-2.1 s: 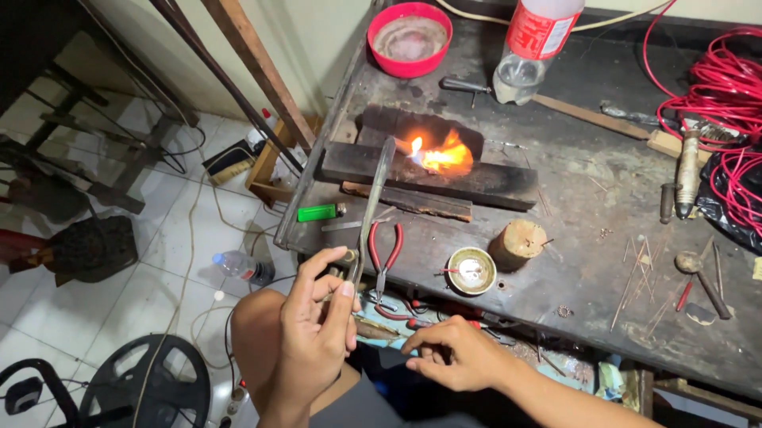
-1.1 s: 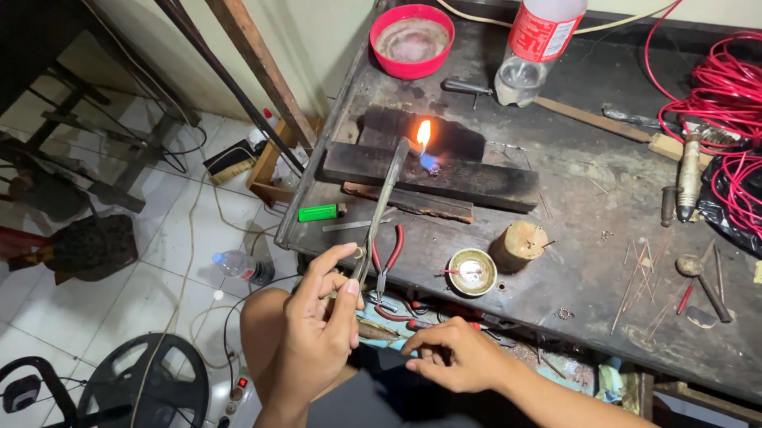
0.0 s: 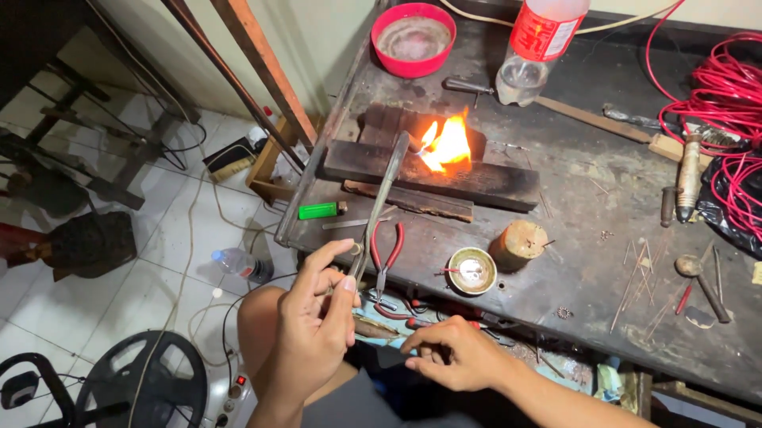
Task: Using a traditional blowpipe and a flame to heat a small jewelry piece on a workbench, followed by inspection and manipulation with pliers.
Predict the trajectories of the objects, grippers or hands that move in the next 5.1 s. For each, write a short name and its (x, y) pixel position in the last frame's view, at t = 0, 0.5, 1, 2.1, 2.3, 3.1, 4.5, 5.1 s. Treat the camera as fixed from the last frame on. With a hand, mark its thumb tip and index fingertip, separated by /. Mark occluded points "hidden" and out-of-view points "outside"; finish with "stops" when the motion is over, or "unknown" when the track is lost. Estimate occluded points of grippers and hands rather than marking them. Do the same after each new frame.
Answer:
metal gas torch with black hose: (375, 214) (373, 214) (347, 211) (340, 210) (340, 208) (350, 214) (388, 220) (358, 219)
left hand: (348, 281)/(353, 244) (345, 280)/(350, 244) (332, 268)/(329, 235) (328, 267)/(323, 236) (327, 267)/(323, 236) (334, 273)/(332, 244) (359, 279)/(368, 248) (335, 287)/(337, 254)

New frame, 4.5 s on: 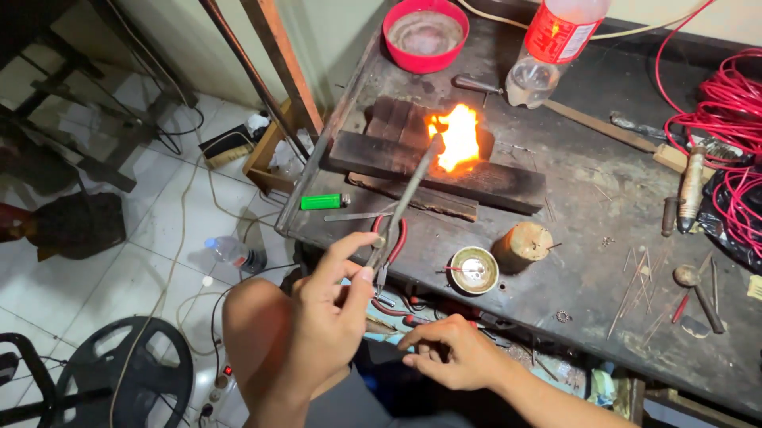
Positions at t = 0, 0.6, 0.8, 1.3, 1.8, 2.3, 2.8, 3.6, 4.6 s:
metal gas torch with black hose: (399, 212) (367, 209) (387, 214) (470, 244) (430, 231) (393, 216) (358, 215) (448, 245) (349, 207)
left hand: (366, 270)/(377, 239) (341, 277)/(344, 244) (352, 288)/(357, 251) (410, 320)/(443, 289) (384, 298)/(403, 266) (359, 283)/(367, 251) (339, 276)/(337, 243) (396, 312)/(420, 289) (328, 264)/(329, 233)
right hand: (404, 358)/(402, 354) (404, 357)/(403, 353) (404, 357)/(402, 353) (421, 357)/(428, 359) (404, 357)/(402, 353) (404, 357)/(401, 352) (405, 355)/(403, 351) (411, 356)/(417, 356) (405, 357)/(402, 353)

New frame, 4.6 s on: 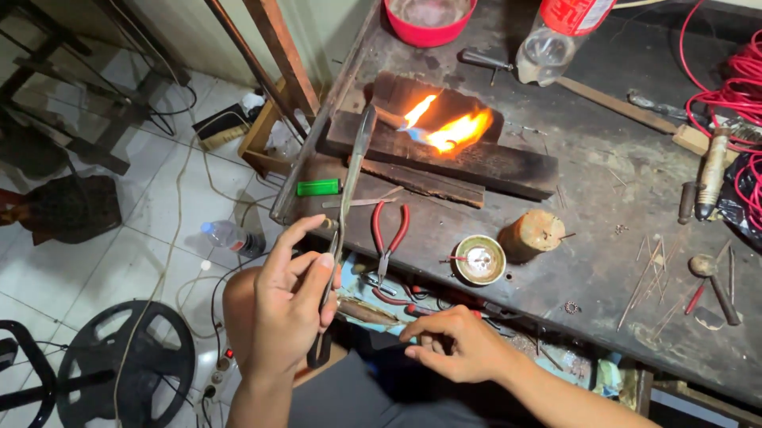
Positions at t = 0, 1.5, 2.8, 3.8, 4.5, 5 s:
metal gas torch with black hose: (348, 194) (453, 231) (449, 219) (412, 215) stops
left hand: (325, 254)/(327, 221) (398, 307)/(435, 272) (395, 293)/(414, 261) (379, 280)/(389, 252) stops
right hand: (406, 349)/(404, 344) (419, 347)/(424, 352) (409, 349)/(409, 347) (403, 349)/(401, 343) stops

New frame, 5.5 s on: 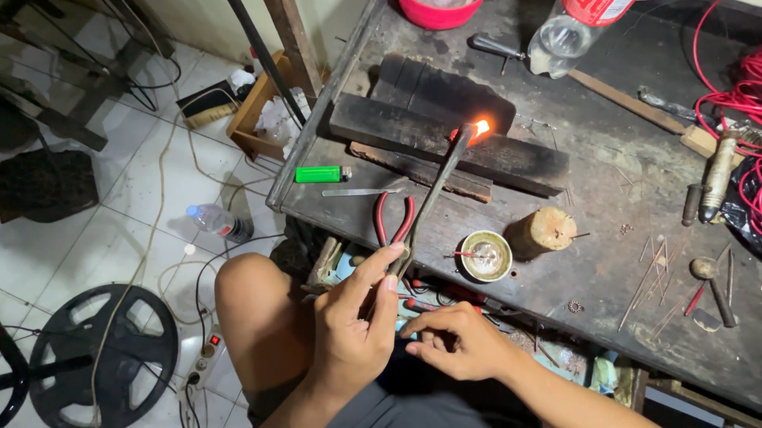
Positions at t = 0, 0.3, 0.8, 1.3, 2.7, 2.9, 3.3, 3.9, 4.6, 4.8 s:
metal gas torch with black hose: (426, 208) (428, 212) (462, 232) (470, 241) (471, 237) (452, 226) (360, 123) (352, 107) (355, 97) (355, 98)
left hand: (387, 278)/(397, 249) (389, 280)/(399, 251) (408, 294)/(434, 278) (405, 308)/(446, 282) (405, 302)/(445, 281) (402, 286)/(422, 264) (313, 169)/(330, 132) (303, 138)/(327, 105) (306, 125)/(331, 95) (307, 125)/(336, 92)
right hand: (407, 346)/(403, 340) (406, 347)/(404, 342) (418, 344)/(427, 348) (418, 344)/(431, 348) (422, 343)/(430, 347) (411, 346)/(411, 342) (406, 346)/(404, 340) stops

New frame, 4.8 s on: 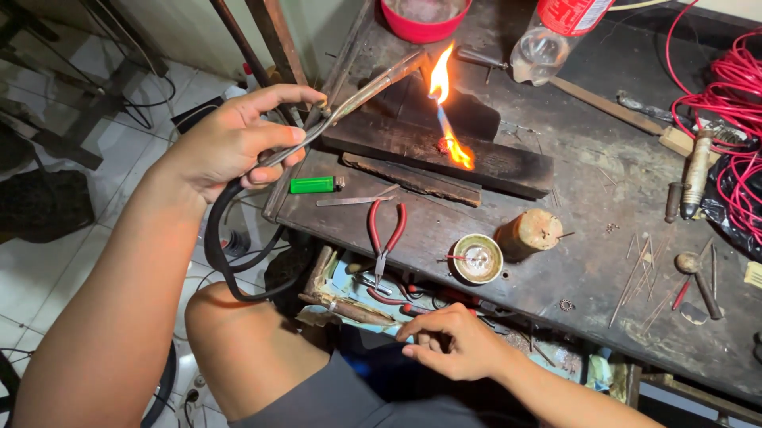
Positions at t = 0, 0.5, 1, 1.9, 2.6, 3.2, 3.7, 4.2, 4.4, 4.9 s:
metal gas torch with black hose: (345, 108) (346, 108) (403, 169) (457, 229) (388, 209) (375, 204) (375, 204) (381, 207) (385, 208) (450, 229)
left hand: (300, 135)/(327, 103) (301, 137)/(325, 105) (347, 224)/(372, 191) (397, 303)/(437, 269) (369, 278)/(368, 249) (362, 272)/(357, 239) (362, 272)/(357, 242) (366, 273)/(363, 245) (366, 278)/(367, 252) (398, 297)/(428, 274)
right hand: (403, 349)/(402, 344) (403, 348)/(400, 344) (404, 347)/(402, 344) (415, 350)/(421, 353) (406, 353)/(404, 348) (407, 353)/(404, 348) (406, 351)/(403, 346) (404, 352)/(403, 347) (406, 352)/(402, 346) (420, 348)/(426, 353)

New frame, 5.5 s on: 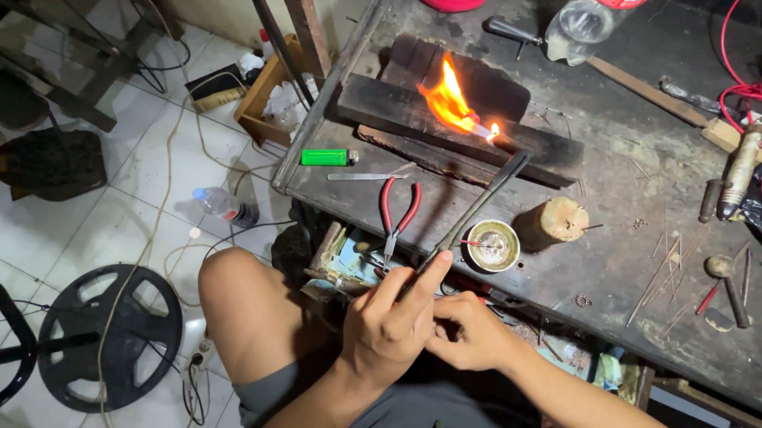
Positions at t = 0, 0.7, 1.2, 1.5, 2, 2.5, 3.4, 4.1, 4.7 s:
metal gas torch with black hose: (472, 212) (471, 212) (474, 210) (457, 202) (360, 145) (361, 127) (367, 129) (381, 138) hidden
left hand: (412, 278)/(446, 259) (412, 278)/(446, 259) (413, 280)/(448, 258) (400, 271)/(426, 245) (329, 210)/(333, 172) (320, 177)/(336, 139) (325, 178)/(339, 145) (343, 185)/(352, 150) unknown
right hand: (427, 333)/(437, 339) (424, 332)/(437, 340) (426, 333)/(437, 339) (414, 334)/(417, 330) (407, 332)/(404, 326) (406, 330)/(405, 327) (407, 331)/(406, 325) (412, 338)/(410, 331) (471, 380)/(467, 358)

